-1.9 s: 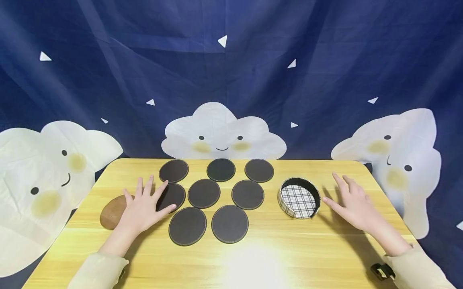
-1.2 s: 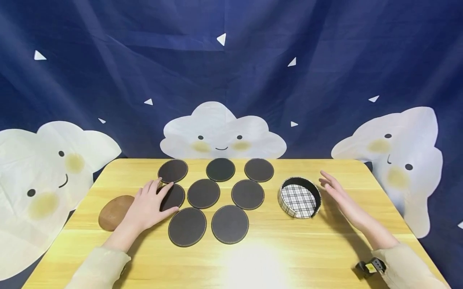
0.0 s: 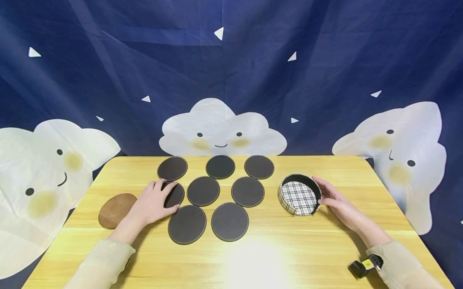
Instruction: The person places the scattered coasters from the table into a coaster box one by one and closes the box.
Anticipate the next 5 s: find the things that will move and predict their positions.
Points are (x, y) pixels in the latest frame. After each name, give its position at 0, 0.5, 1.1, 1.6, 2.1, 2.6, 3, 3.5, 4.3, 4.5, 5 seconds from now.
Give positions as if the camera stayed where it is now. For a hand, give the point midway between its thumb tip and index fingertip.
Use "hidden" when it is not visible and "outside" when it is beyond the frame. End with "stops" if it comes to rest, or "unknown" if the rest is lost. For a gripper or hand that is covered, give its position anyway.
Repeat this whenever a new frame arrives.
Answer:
round black coaster: (169, 195) (167, 197) (170, 193) (186, 183) (210, 179) (232, 177) (251, 179) (276, 183) (299, 192) (300, 193) (301, 195)
left hand: (176, 195) (175, 197) (177, 192) (195, 184) (219, 180) (241, 179) (260, 181) (285, 187) (310, 198) (311, 201) (312, 202)

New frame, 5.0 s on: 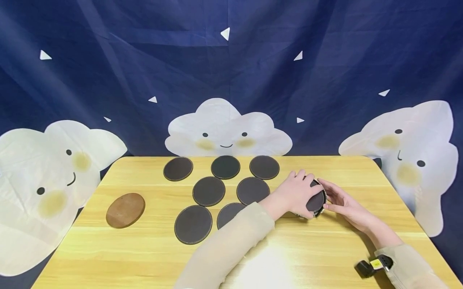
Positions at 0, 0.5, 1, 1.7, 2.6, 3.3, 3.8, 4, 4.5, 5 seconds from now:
left hand: (318, 203) (318, 202) (316, 200) (295, 184) (233, 167) (202, 166) (192, 166) (189, 166) stops

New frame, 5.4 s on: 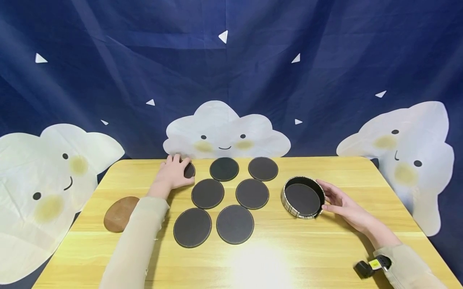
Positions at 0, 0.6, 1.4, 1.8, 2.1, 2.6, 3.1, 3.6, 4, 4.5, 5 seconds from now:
round dark brown coaster: (180, 171) (199, 168) (231, 172) (247, 177) (262, 179) (282, 184) (297, 190) (303, 193) (307, 195) stops
left hand: (190, 170) (209, 167) (241, 174) (259, 180) (273, 182) (294, 189) (308, 194) (315, 199) (318, 202) stops

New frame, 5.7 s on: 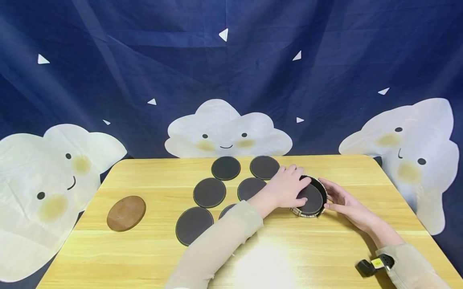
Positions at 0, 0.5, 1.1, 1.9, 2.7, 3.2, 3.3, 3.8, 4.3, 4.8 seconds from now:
round greenish-black coaster: (226, 168) (226, 168) (226, 168) (226, 168) (227, 168) (229, 168) (229, 167) (234, 166) (255, 170) (276, 176)
left hand: (308, 191) (285, 177) (257, 168) (240, 167) (238, 167) (240, 168) (241, 167) (246, 167) (267, 172) (287, 181)

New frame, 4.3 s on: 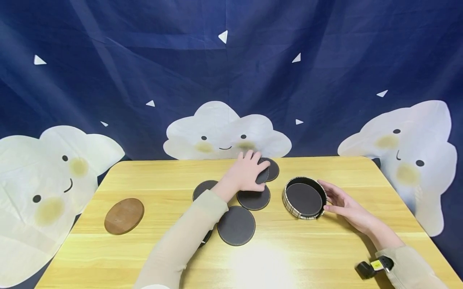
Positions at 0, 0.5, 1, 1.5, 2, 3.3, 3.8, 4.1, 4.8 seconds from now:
round greenish-black coaster: (254, 172) (276, 178) (292, 186) (304, 192) (308, 196) stops
left hand: (266, 174) (287, 182) (303, 192) (315, 199) (319, 204) (318, 200) (306, 185) (296, 175) (279, 169)

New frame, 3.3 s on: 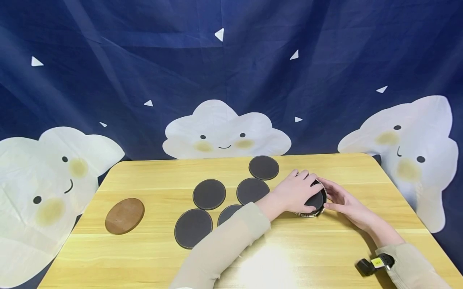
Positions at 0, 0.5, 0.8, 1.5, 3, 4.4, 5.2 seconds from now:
round black coaster: (264, 167) (264, 167) (264, 167) (264, 167) (266, 168) (277, 170) (297, 184)
left hand: (318, 198) (306, 183) (295, 173) (279, 168) (276, 170) (287, 175) (306, 191)

